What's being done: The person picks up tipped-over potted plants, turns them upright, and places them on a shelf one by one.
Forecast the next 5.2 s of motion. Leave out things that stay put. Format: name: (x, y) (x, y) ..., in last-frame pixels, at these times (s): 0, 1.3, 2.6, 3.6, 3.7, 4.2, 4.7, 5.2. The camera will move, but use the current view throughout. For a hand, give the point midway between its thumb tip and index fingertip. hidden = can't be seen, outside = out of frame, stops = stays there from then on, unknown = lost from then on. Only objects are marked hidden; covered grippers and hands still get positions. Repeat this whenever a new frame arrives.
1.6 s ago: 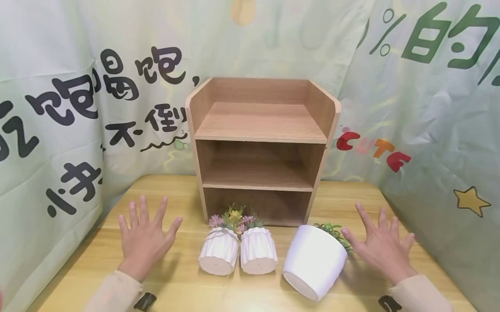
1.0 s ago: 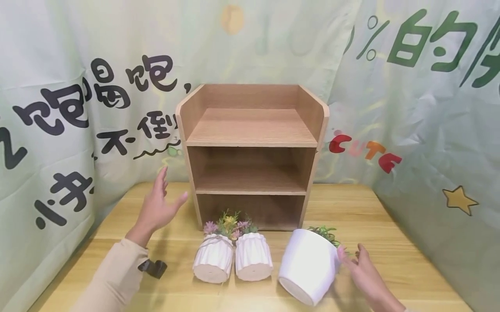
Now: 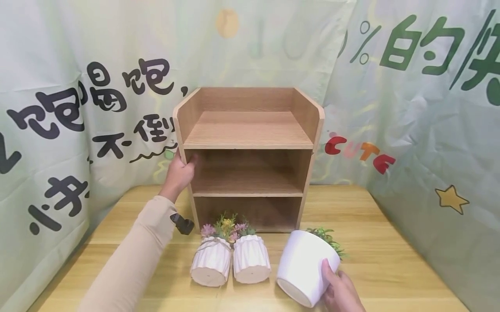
large white pot with red flowers: hidden (312, 257) (322, 234) (326, 213) (326, 211) (326, 201) (324, 190) (324, 180)

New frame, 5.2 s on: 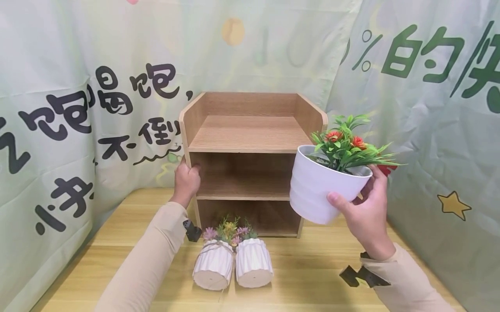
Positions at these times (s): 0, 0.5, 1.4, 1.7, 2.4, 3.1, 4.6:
large white pot with red flowers: (327, 184) (323, 172) (320, 153) (317, 147) (313, 135) (306, 127) (296, 120)
right hand: (353, 178) (347, 167) (342, 148) (339, 141) (336, 126) (327, 118) (312, 109)

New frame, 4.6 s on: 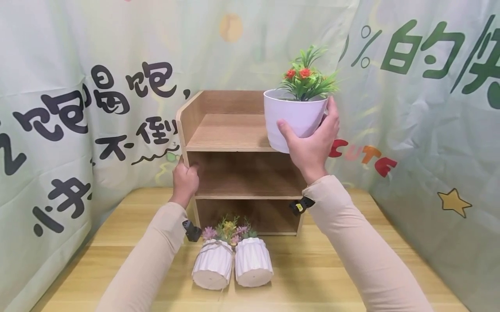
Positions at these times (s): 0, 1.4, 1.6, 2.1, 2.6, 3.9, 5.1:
large white pot with red flowers: (294, 118) (290, 112) stops
right hand: (309, 107) (286, 120) (286, 120) (285, 121) (287, 124) (291, 154) (282, 200)

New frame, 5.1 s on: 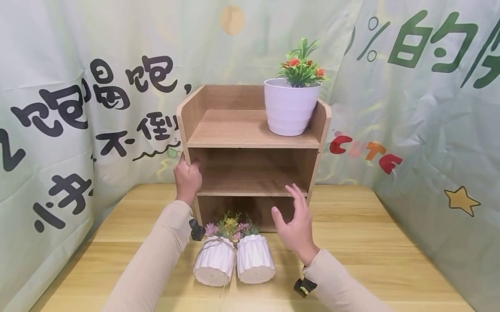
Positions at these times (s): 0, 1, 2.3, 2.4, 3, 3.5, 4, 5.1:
small white ribbed pot with pink flowers: (255, 257) (255, 257) (257, 259) (257, 259) (258, 254) (259, 251) (259, 244) (257, 232)
right hand: (285, 198) (271, 230) (260, 247) (260, 247) (260, 243) (260, 240) (261, 233) (260, 220)

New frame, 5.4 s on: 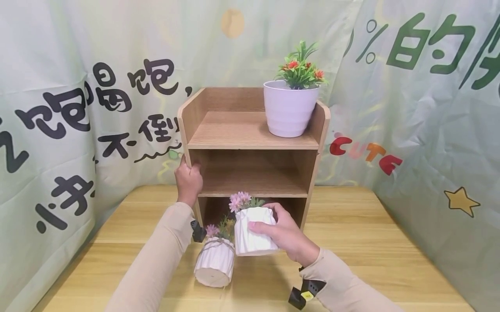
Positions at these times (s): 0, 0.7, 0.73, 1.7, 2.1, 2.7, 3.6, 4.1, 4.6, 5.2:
small white ribbed pot with pink flowers: (255, 229) (255, 221) (255, 220) (254, 206) (253, 203) (254, 192) (254, 170) (255, 157) (255, 149) (254, 135)
right hand: (260, 217) (259, 211) (259, 210) (259, 195) (258, 191) (260, 179) (262, 159) (264, 146) (264, 140) (262, 126)

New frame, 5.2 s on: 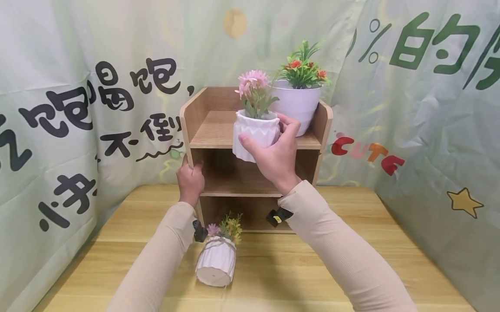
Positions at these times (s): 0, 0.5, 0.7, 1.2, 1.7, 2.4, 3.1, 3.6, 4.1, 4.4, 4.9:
small white ribbed pot with pink flowers: (256, 134) (256, 130) (255, 127) (253, 124) (253, 121) (251, 117) stops
right hand: (264, 126) (262, 121) (262, 120) (260, 117) (248, 125) (240, 133) (241, 137) (253, 137) (284, 135) (305, 138) (321, 140)

